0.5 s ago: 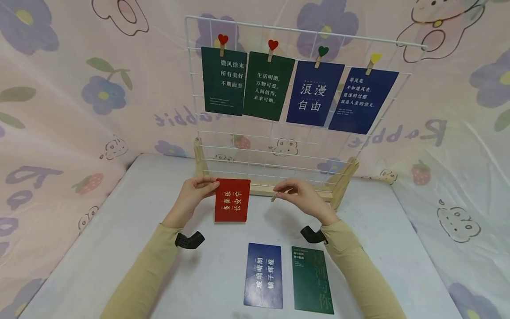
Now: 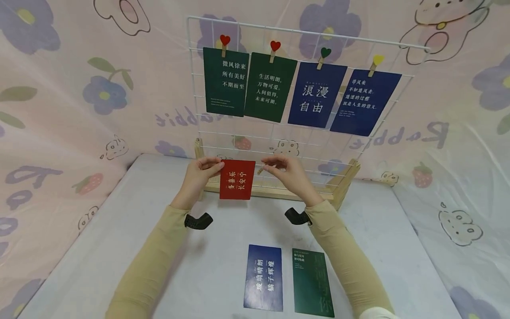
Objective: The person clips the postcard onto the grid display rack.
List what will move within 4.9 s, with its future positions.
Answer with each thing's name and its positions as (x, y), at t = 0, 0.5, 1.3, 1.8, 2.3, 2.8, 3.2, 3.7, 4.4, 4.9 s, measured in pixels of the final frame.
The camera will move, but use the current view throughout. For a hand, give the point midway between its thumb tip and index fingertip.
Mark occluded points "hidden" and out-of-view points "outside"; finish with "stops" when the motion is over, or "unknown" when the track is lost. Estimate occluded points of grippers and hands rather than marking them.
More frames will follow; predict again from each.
red postcard: (237, 180) (240, 163) (241, 155) stops
wooden clip with pale heart: (261, 169) (256, 151) (249, 137) (246, 135) (245, 134) stops
left hand: (224, 163) (227, 147) (228, 139) (229, 138) (230, 136) (230, 135) (230, 135) (229, 137) (232, 161) (251, 222)
right hand: (265, 165) (261, 146) (252, 131) (249, 130) (248, 129) (246, 129) (245, 128) (249, 127) (269, 159) (319, 199)

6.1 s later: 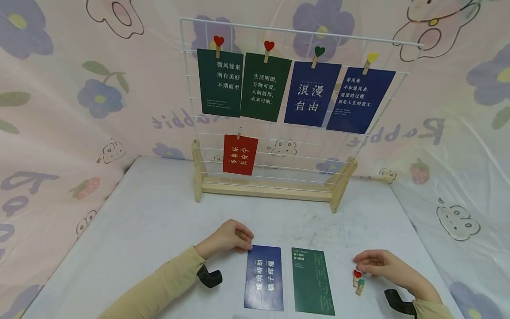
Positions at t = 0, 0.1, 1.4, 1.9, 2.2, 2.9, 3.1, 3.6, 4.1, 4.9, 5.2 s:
blue postcard: (264, 278) (264, 278) (263, 277) (263, 278) (264, 277) (264, 270) (263, 268) (259, 254) (257, 241) (258, 217) (260, 209)
wooden clip with red heart: (356, 278) (356, 278) (356, 277) (356, 278) (356, 277) (354, 271) (355, 271) (348, 263) (342, 255) (327, 227) (322, 221)
left hand: (255, 245) (254, 246) (250, 249) (251, 250) (251, 250) (251, 243) (250, 240) (246, 230) (242, 219) (241, 197) (246, 189)
right hand: (360, 266) (360, 266) (357, 270) (359, 274) (359, 274) (359, 271) (359, 269) (353, 259) (348, 253) (329, 225) (325, 219)

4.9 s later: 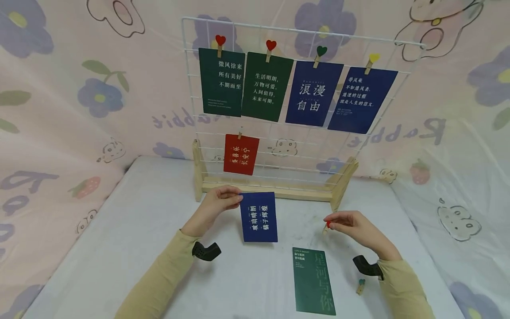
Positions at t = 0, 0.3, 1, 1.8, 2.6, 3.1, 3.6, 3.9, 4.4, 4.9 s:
blue postcard: (259, 217) (261, 209) (266, 198) (273, 184) (278, 171) (280, 166) (280, 162) (281, 160) stops
wooden clip with red heart: (328, 227) (323, 221) (312, 209) (294, 183) (287, 165) (291, 154) (294, 145) (295, 142) stops
left hand: (242, 197) (247, 188) (254, 178) (261, 165) (268, 153) (270, 148) (272, 143) (273, 142) stops
right hand: (330, 225) (326, 219) (315, 206) (297, 180) (294, 161) (299, 150) (302, 140) (303, 137) stops

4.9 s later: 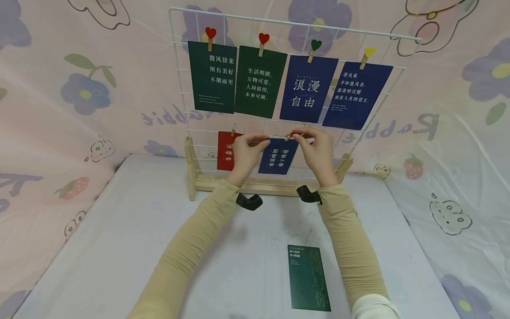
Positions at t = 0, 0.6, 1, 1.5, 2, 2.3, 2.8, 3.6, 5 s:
left hand: (270, 138) (272, 137) (271, 136) (268, 138) (267, 141) (268, 146) (267, 157) (272, 177) (285, 225)
right hand: (296, 131) (294, 131) (291, 130) (290, 130) (297, 132) (301, 136) (302, 146) (314, 166) (356, 225)

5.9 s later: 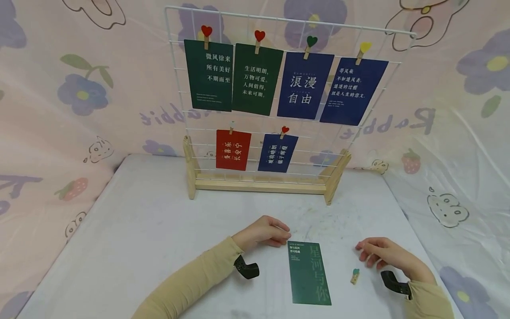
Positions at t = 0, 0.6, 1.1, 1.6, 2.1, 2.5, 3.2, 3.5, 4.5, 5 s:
green postcard: (308, 273) (308, 273) (308, 273) (308, 273) (308, 271) (307, 270) (308, 264) (307, 259) (302, 224) (295, 203)
wooden clip with teal heart: (355, 276) (355, 276) (354, 276) (354, 278) (356, 278) (354, 272) (346, 251) (344, 244) (336, 204) (335, 182)
left hand: (293, 236) (291, 241) (291, 244) (292, 245) (292, 244) (291, 243) (293, 238) (292, 234) (288, 201) (288, 182)
right hand: (362, 249) (361, 264) (359, 268) (358, 273) (359, 273) (358, 267) (351, 248) (351, 240) (342, 201) (341, 180)

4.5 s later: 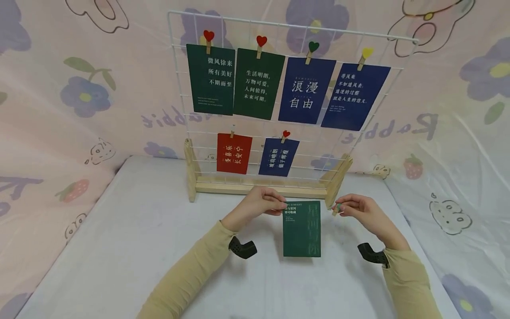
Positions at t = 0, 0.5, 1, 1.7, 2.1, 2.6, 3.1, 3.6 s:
green postcard: (302, 229) (296, 208) (300, 195) (302, 181) (308, 177) (312, 171) (316, 166) (314, 163)
wooden clip with teal heart: (337, 209) (336, 187) (328, 174) (331, 159) (331, 154) (331, 150) (329, 147) (327, 145)
left hand: (288, 205) (289, 186) (292, 175) (297, 165) (302, 161) (306, 154) (311, 148) (310, 145)
right hand: (343, 206) (342, 184) (334, 171) (339, 156) (340, 151) (340, 146) (338, 141) (337, 140)

